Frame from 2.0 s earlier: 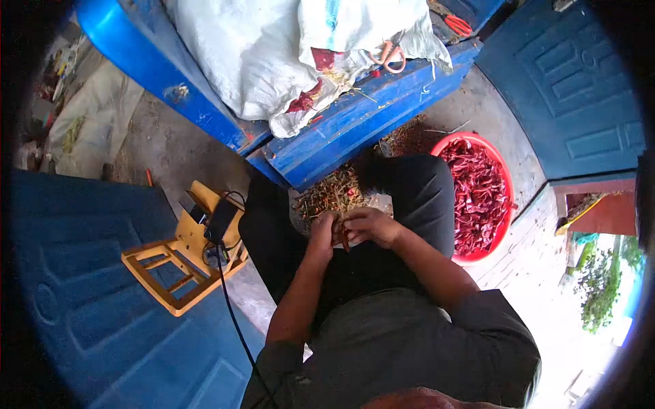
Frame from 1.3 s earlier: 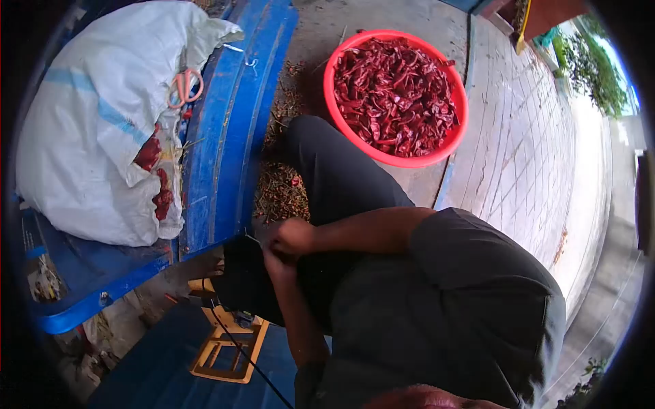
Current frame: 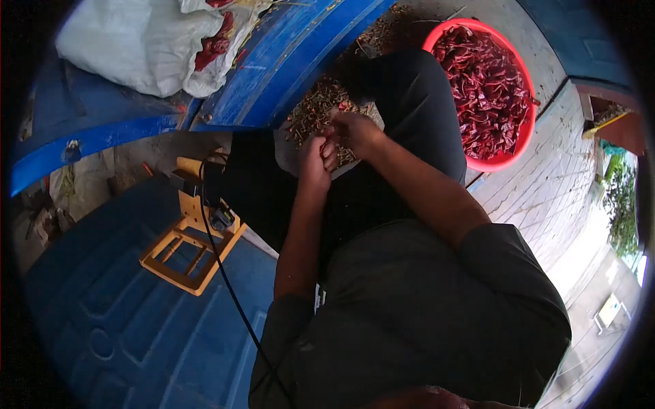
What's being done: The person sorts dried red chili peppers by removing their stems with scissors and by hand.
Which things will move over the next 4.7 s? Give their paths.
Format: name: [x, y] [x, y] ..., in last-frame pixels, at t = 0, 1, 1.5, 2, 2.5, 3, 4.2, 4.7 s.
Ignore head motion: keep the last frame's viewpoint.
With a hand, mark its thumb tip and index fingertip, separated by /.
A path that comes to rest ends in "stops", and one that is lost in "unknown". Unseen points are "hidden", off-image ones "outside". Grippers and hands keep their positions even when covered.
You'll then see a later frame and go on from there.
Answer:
dried red chili pepper: hidden hidden hidden [209, 48] [327, 151] [311, 181] [313, 151] [312, 148]
left hand: [318, 138]/[325, 138] [314, 151]/[319, 152] [315, 151]/[321, 148] [301, 157]/[305, 152] [310, 153]/[315, 149] [301, 152]/[312, 150] [307, 146]/[321, 144] [306, 149]/[315, 148]
right hand: [337, 110]/[332, 116] [347, 117]/[342, 110] [328, 58]/[327, 36] [219, 53]/[219, 38] [344, 142]/[331, 136] [322, 184]/[308, 182] [318, 153]/[324, 142] [316, 152]/[316, 139]

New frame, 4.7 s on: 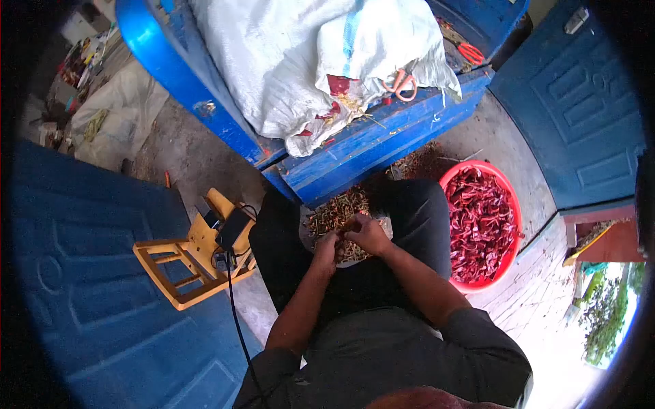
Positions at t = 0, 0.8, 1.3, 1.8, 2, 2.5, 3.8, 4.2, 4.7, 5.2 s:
dried red chili pepper: [343, 233] [345, 242] [348, 239] [356, 223] [359, 218] [356, 218] [348, 225] [342, 222] hidden hidden
left hand: [337, 232]/[344, 234] [341, 229]/[348, 235] [343, 228]/[348, 229] [348, 221]/[354, 224] [351, 216]/[358, 216] [348, 220]/[353, 221] [338, 224]/[345, 223] [332, 223]/[340, 223] [339, 232]/[344, 230] [341, 230]/[348, 230]
right hand: [347, 236]/[349, 227] [346, 236]/[348, 231] [353, 222]/[349, 229] [360, 212]/[357, 220] [365, 207]/[362, 212] [362, 205]/[366, 211] [368, 206]/[369, 215] [354, 232]/[352, 215] [458, 193]/[459, 189] [433, 172]/[442, 160]

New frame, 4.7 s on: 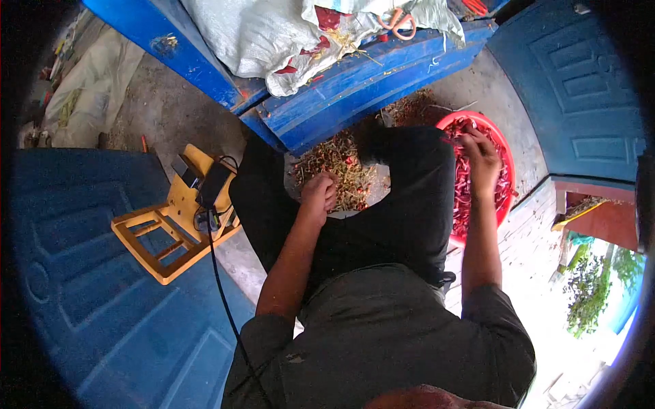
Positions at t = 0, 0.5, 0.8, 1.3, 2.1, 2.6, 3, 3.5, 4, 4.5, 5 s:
dried red chili pepper: hidden hidden hidden hidden [310, 53] [332, 82] [324, 205] [333, 195] [337, 183] stops
right hand: [463, 141]/[464, 136] [438, 115]/[446, 103] [307, 59]/[312, 51] [278, 69]/[281, 60] [312, 63]/[307, 45] [336, 78]/[332, 68] [330, 203]/[324, 193] [332, 197]/[334, 187] [338, 184]/[344, 175] [339, 171]/[342, 171] [340, 164]/[341, 172]

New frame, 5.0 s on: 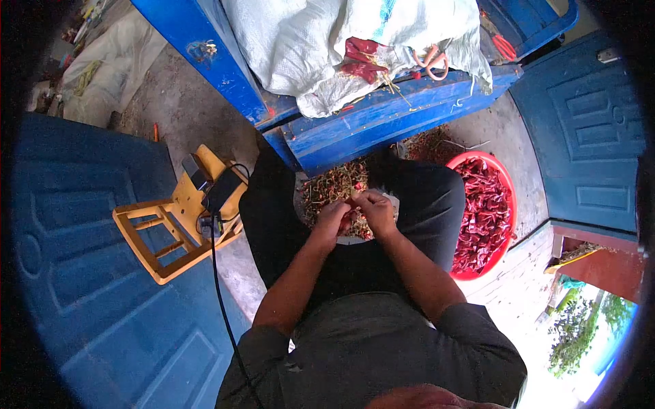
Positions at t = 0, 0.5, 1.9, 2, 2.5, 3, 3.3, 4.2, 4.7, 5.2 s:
dried red chili pepper: [348, 215] [366, 195] hidden hidden hidden hidden hidden hidden hidden hidden
dried red chili pepper: hidden hidden hidden hidden hidden [356, 68] [356, 68] [361, 89] [340, 246] [339, 227]
left hand: [348, 203]/[353, 209] [357, 200]/[361, 205] [353, 211]/[361, 214] [348, 212]/[357, 215] [337, 211]/[344, 212] [340, 212]/[347, 213] [352, 214]/[358, 217] [337, 214]/[343, 216] [336, 208]/[346, 212] [337, 208]/[343, 215]
right hand: [355, 196]/[354, 203] [377, 179]/[374, 184] [472, 174]/[480, 163] [434, 141]/[440, 127] [352, 75]/[356, 60] [459, 131]/[466, 121] [484, 174]/[493, 167] [356, 86]/[355, 77] [344, 241]/[339, 234] [343, 229]/[344, 221]

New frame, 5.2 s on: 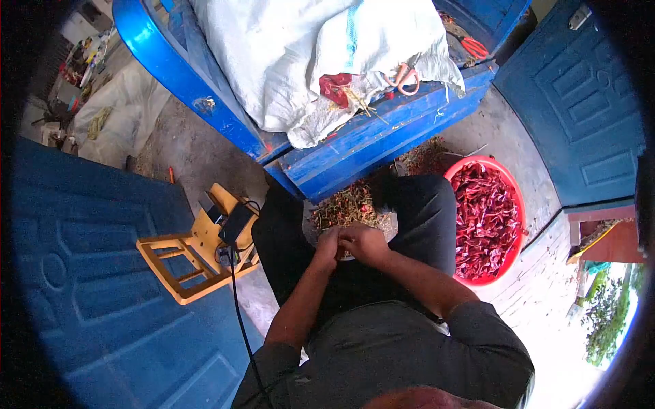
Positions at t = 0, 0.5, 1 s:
dried red chili pepper: [342, 243] [345, 236] [340, 227]
left hand: [338, 227]/[344, 232] [340, 225]/[347, 228] [337, 223]/[344, 217]
right hand: [343, 243]/[344, 236] [345, 231]/[350, 227] [344, 223]/[344, 219]

